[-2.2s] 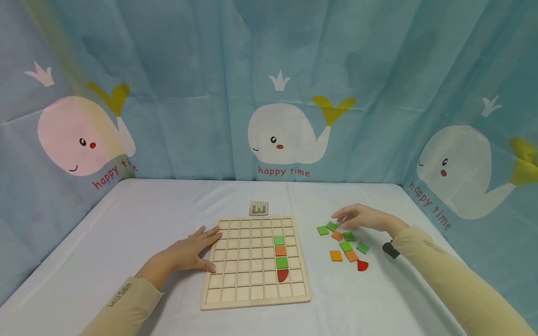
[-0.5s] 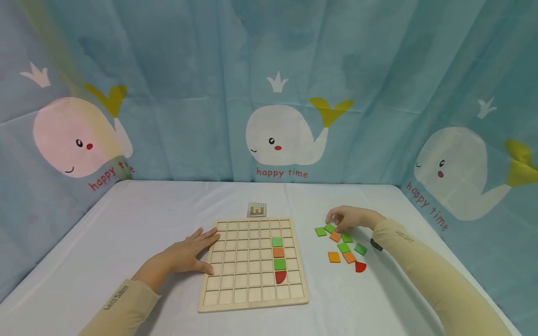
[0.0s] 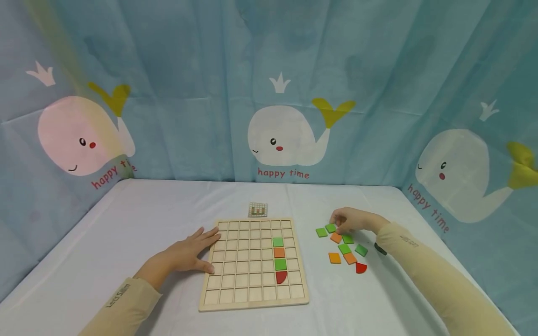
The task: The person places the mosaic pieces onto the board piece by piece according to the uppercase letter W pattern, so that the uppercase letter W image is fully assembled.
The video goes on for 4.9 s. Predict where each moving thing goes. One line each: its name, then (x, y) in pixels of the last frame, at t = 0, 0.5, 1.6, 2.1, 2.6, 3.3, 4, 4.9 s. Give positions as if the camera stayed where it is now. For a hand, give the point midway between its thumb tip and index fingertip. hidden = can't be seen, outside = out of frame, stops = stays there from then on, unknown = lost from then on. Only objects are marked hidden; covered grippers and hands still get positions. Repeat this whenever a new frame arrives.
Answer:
green square tile: (330, 228) (334, 224) (316, 233) (303, 243) (292, 253) (278, 271) (269, 277) (269, 278)
right hand: (330, 231) (333, 230) (314, 240) (303, 249) (291, 259) (277, 277) (268, 283) (275, 266)

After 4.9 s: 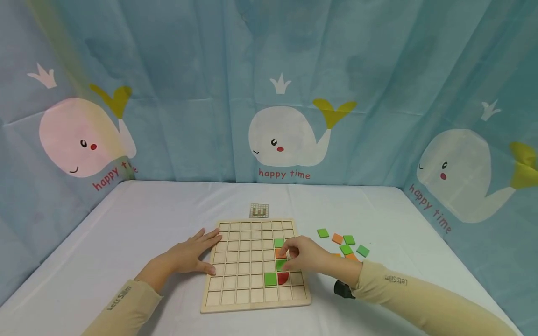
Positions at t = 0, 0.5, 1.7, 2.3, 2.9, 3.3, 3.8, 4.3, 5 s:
orange square tile: (337, 238) (337, 238) (337, 238) (337, 239) (335, 238) (339, 235) (332, 230) (321, 228) (301, 235)
right hand: (276, 266) (300, 236) (333, 241) (333, 243) (331, 243) (335, 241) (328, 236) (315, 229) (297, 237)

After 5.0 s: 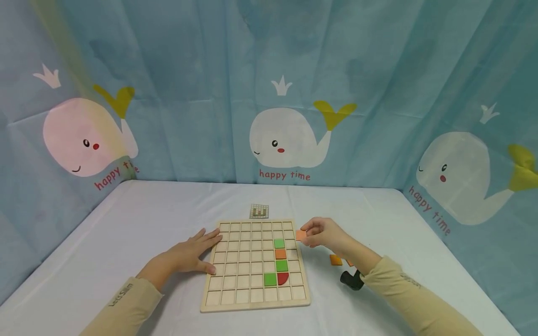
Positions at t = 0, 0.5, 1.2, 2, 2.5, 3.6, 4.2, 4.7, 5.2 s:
orange square tile: (301, 235) (287, 245) (270, 252) (259, 254) stops
right hand: (297, 238) (283, 248) (266, 256) (253, 259) (251, 261) (303, 227) (319, 233) (321, 236) (322, 237)

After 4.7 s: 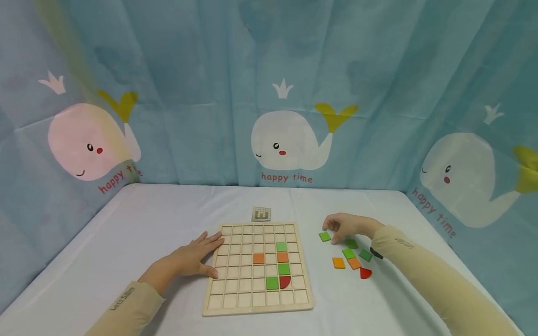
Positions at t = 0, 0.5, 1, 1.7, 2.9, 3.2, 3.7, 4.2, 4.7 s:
green square tile: (324, 236) (325, 236) (323, 232) (315, 233) (270, 263) (265, 264) (261, 269) stops
right hand: (324, 239) (324, 240) (324, 237) (314, 239) (269, 270) (263, 271) (259, 275) (257, 274) (285, 249)

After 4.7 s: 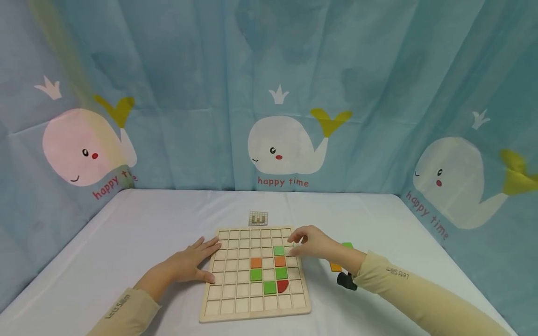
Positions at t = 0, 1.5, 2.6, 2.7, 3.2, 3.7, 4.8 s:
yellow-orange square tile: (335, 267) (335, 267) (336, 266) (335, 265) (330, 250) (317, 251) (285, 267)
right hand: (283, 252) (331, 265) (330, 272) (330, 270) (325, 255) (311, 253) (281, 268)

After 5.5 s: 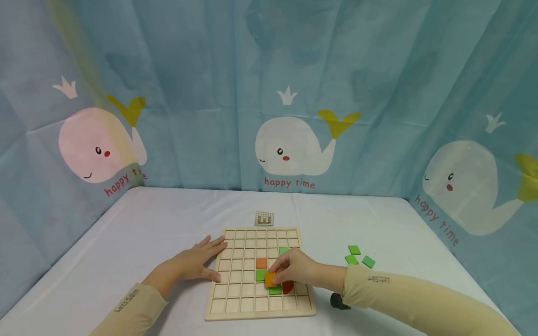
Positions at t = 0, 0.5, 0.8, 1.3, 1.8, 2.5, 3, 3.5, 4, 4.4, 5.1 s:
yellow-orange square tile: (271, 279) (264, 285) stops
right hand: (265, 282) (258, 288) (256, 292) (257, 288) (284, 256) (327, 231) (350, 239) (357, 266) (357, 272) (357, 272) (355, 262)

